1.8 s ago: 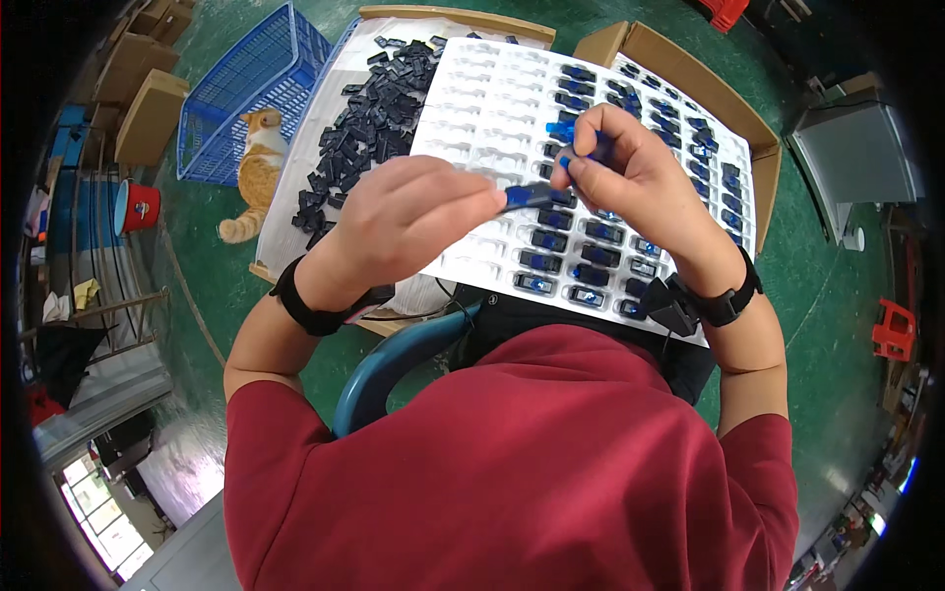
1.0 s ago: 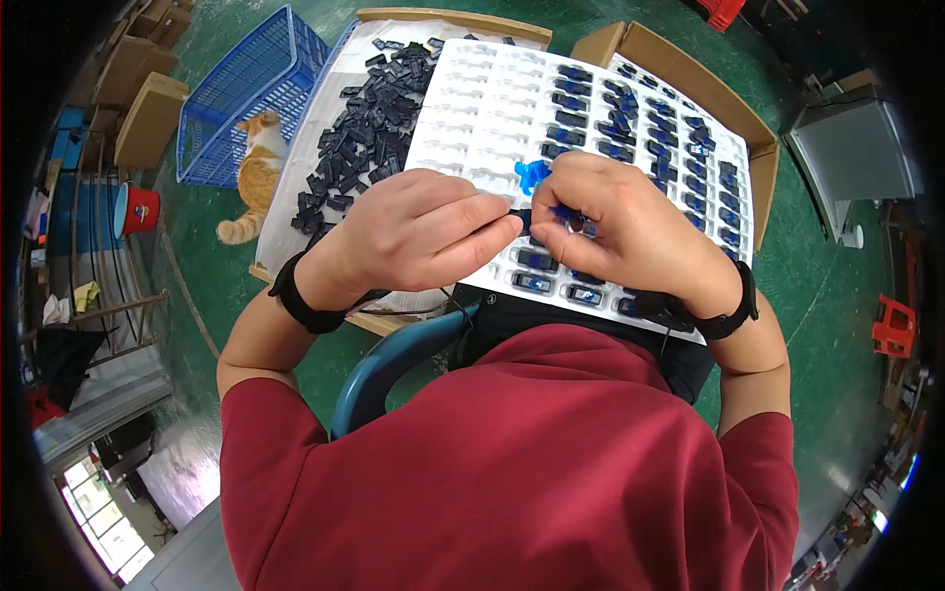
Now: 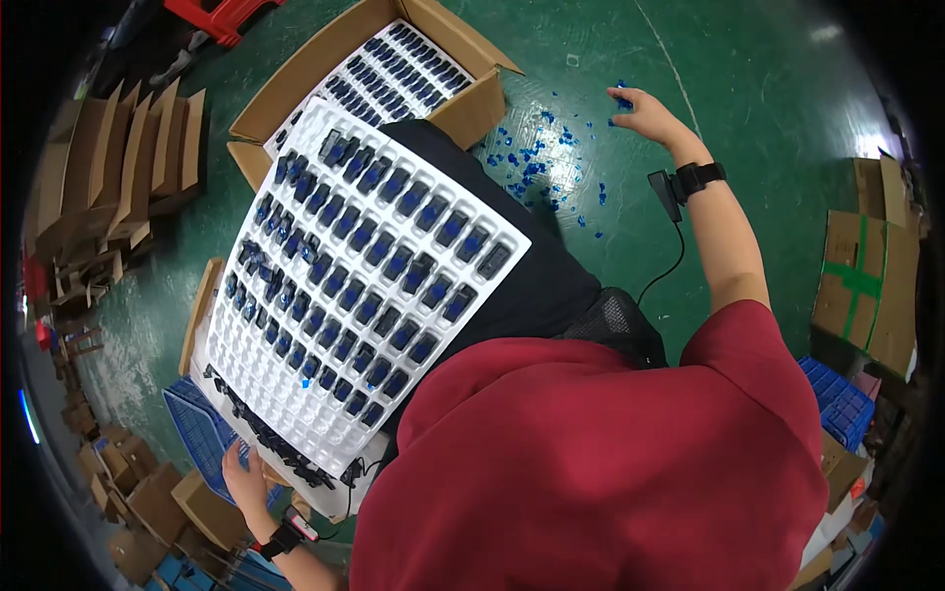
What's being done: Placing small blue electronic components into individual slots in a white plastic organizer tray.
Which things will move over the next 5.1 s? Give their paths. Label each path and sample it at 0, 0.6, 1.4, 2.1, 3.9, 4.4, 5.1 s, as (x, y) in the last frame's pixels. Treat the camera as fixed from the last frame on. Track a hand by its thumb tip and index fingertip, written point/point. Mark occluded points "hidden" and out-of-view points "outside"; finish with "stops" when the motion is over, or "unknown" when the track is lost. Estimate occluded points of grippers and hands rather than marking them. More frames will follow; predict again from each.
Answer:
left hand: (251, 452)/(238, 444) (232, 432)/(221, 424) (229, 426)/(218, 417) (187, 425)/(171, 411) unknown
right hand: (611, 106)/(609, 89) (604, 100)/(608, 110) (606, 105)/(603, 83) (606, 105)/(608, 99) unknown

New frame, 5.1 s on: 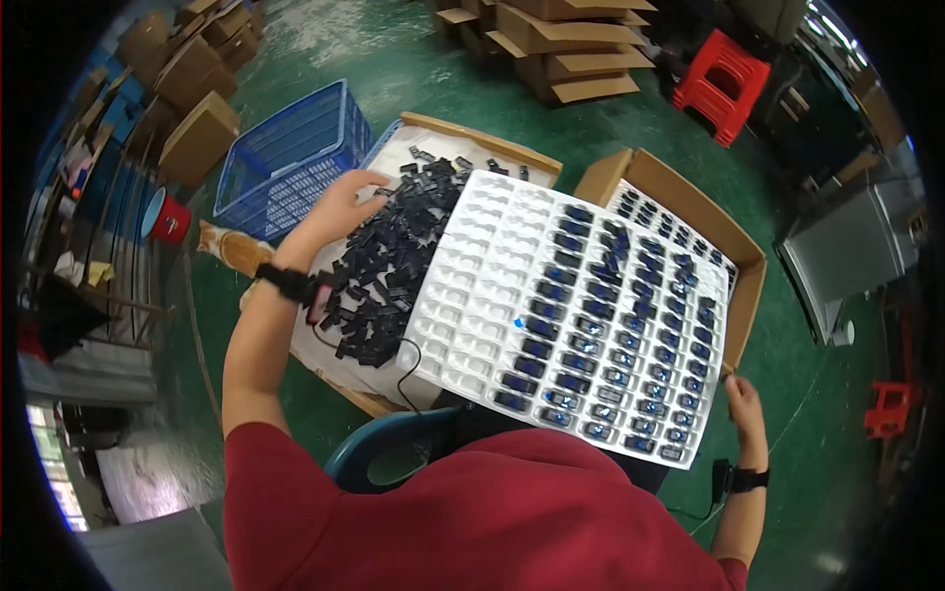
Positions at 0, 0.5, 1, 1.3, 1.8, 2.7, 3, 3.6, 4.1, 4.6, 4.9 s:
small dark blue component: (543, 329) (543, 329) (543, 329) (543, 329) (550, 325) (569, 290) (576, 303) stops
left hand: (379, 198)/(381, 182) (396, 221)/(406, 201) (430, 243)/(441, 224) (505, 295)/(521, 282) (537, 328)/(545, 322) (564, 295)/(577, 273) (568, 284)/(573, 277) (564, 294)/(568, 293) (564, 297)/(567, 295) stops
right hand: (730, 377)/(726, 382) (708, 401)/(705, 403) (712, 398)/(714, 404) (712, 400)/(718, 396) (708, 381)/(716, 367) (582, 315)/(589, 304) (580, 315)/(585, 324) (568, 327)/(581, 311) (576, 319)/(583, 309) stops

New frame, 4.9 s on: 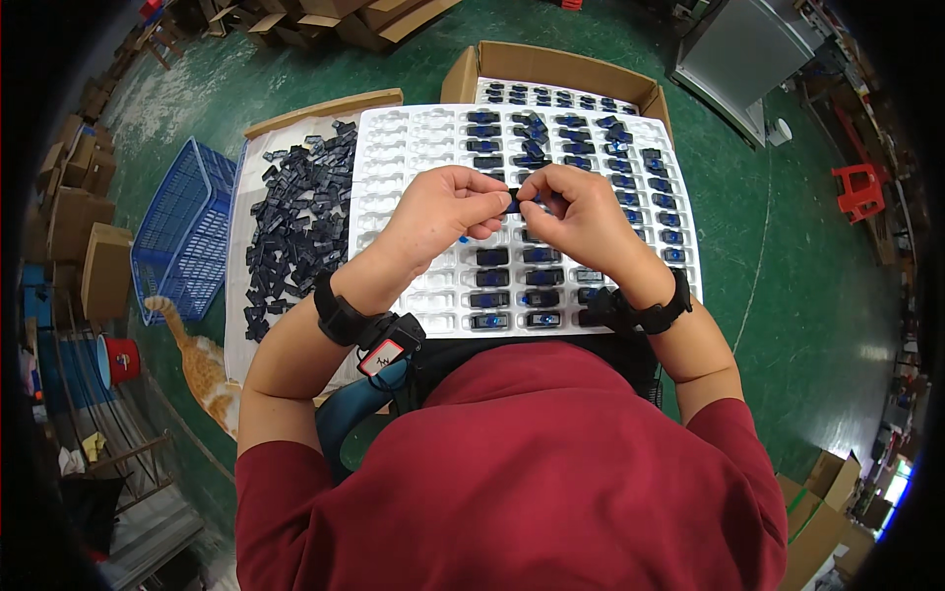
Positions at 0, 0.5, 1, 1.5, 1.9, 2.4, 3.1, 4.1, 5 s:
small dark blue component: (514, 201) (514, 199) (524, 190) (532, 218) (532, 226) (528, 224) (534, 229) (414, 114) hidden
bunch of blue film scraps: hidden hidden (575, 170) hidden hidden hidden hidden (592, 186) hidden
left hand: (504, 198)/(501, 195) (505, 196)/(503, 195) (490, 201)/(499, 184) (489, 232)/(510, 218) (494, 243)/(514, 228) (495, 247)/(514, 231) (495, 247)/(511, 238) (395, 135)/(389, 125) (477, 215)/(456, 217)
right hand: (527, 215)/(530, 199) (523, 216)/(529, 206) (582, 162)/(581, 165) (544, 237)/(543, 213) (543, 240)/(547, 225) (548, 239)/(550, 227) (552, 228)/(549, 216) (596, 184)/(596, 188) (597, 203)/(588, 197)

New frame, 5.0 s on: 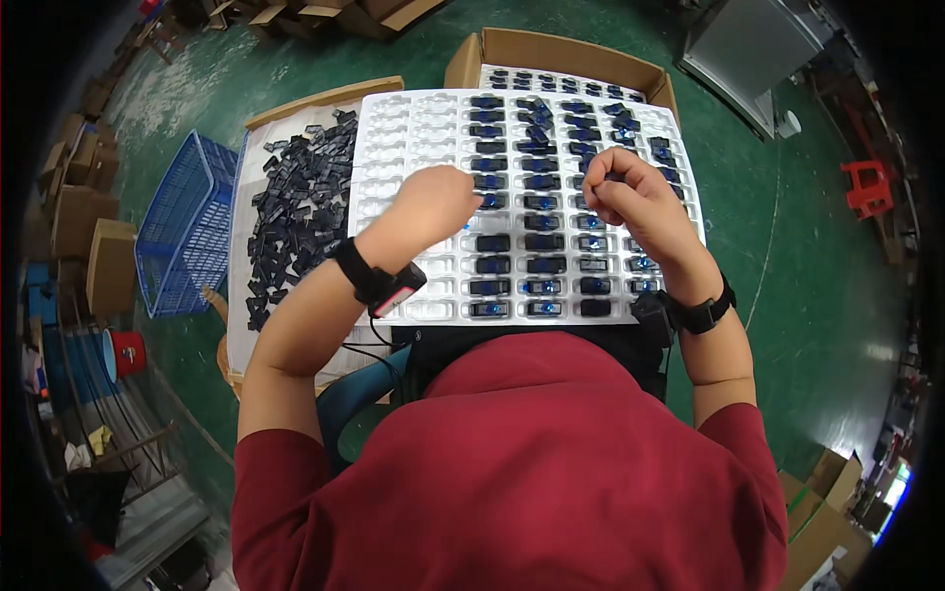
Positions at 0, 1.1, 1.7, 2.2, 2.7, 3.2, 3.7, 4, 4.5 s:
small dark blue component: (490, 201) (524, 193) (533, 201) (563, 221) (557, 235) (553, 253) (556, 247) (548, 244) (245, 181)
bunch of blue film scraps: hidden hidden hidden (591, 203) (576, 212) (580, 218) (584, 224) (580, 228) (622, 178)
left hand: (478, 202)/(458, 204) (504, 180)/(499, 176) (519, 192)/(516, 184) (499, 237)/(528, 227) (508, 254)/(528, 249) (509, 261)/(532, 263) (509, 257)/(534, 254) (503, 258)/(529, 254) (252, 193)/(249, 186)
right hand: (600, 189)/(591, 183) (549, 208)/(552, 192) (540, 207)/(546, 197) (584, 208)/(573, 202) (554, 244)/(551, 227) (562, 239)/(565, 236) (561, 262)/(560, 238) (558, 253)/(561, 240) (625, 164)/(625, 167)

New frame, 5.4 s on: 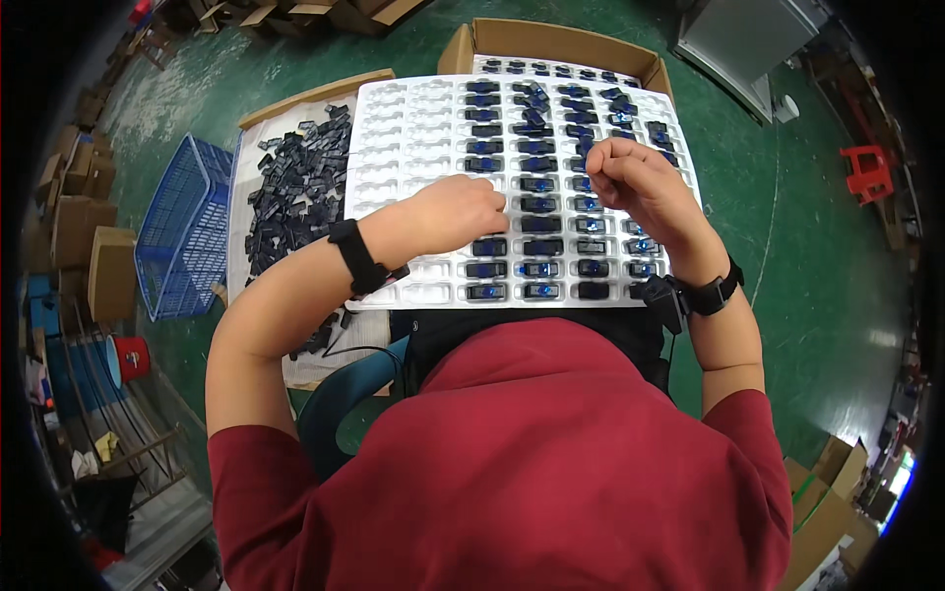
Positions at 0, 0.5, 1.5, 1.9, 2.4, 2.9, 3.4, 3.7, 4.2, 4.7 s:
small dark blue component: (496, 226) (495, 225) (491, 219) (504, 202) (501, 194) (518, 217) (521, 229) (513, 207) hidden hidden
bunch of blue film scraps: hidden hidden hidden hidden hidden (568, 188) (557, 206) (570, 192) (589, 170) hidden
left hand: (484, 229)/(495, 227) (484, 239)/(482, 225) (481, 215)/(472, 211) (488, 195)/(486, 189) (490, 192)/(488, 184) (470, 239)/(496, 228) (483, 249)/(505, 245) (459, 224)/(484, 215) (289, 316)/(292, 308) (360, 268)/(365, 247)
right hand: (606, 163)/(591, 170) (598, 172)/(585, 179) (580, 185)/(566, 193) (524, 220)/(528, 199) (519, 203)/(527, 196) (554, 200)/(544, 197) (538, 229)/(537, 218) (543, 209)/(544, 205) (598, 165)/(602, 166) (594, 162)/(579, 167)

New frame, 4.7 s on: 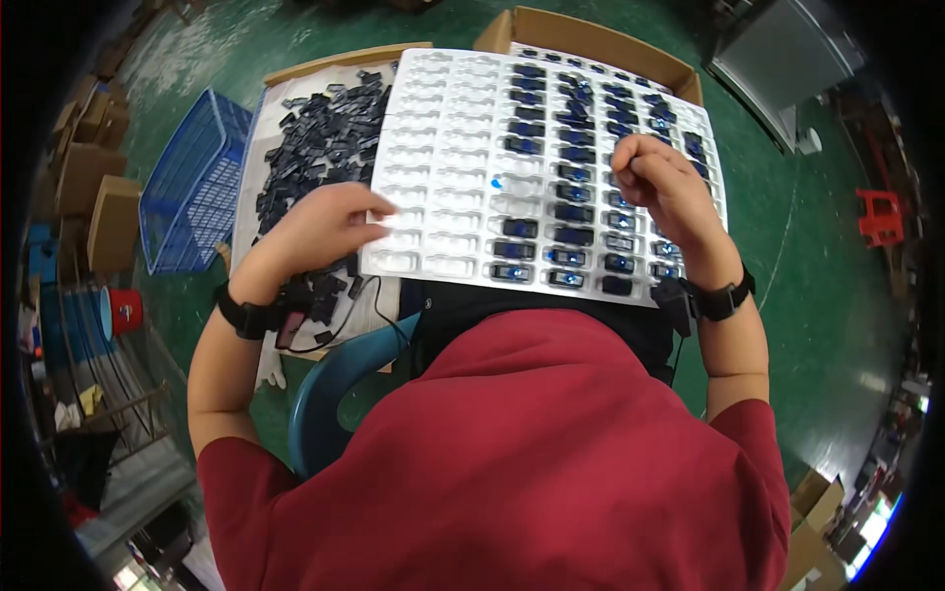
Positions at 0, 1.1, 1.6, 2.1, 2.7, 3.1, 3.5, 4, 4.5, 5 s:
small dark blue component: (520, 228) (524, 228) (527, 230) (528, 208) (533, 191) (538, 193) (532, 195) (545, 171) (548, 196) (539, 203)
bunch of blue film scraps: hidden hidden hidden hidden (566, 193) (570, 189) (569, 196) (590, 172) (580, 194) (579, 196)
left hand: (377, 238)/(385, 217) (508, 230)/(497, 243) (522, 231)/(517, 223) (513, 214)/(518, 202) (525, 194)/(525, 184) (526, 195)/(524, 187) (528, 200)/(527, 188) (497, 178)/(520, 168) (497, 208)/(526, 196) (497, 216)/(526, 205)
right hand: (632, 162)/(617, 165) (613, 176)/(599, 181) (596, 181)/(582, 185) (587, 188)/(570, 186) (548, 212)/(553, 196) (548, 202)/(545, 183) (549, 207)/(552, 194) (592, 165)/(592, 162) (558, 220)/(560, 191) (556, 217)/(556, 202)

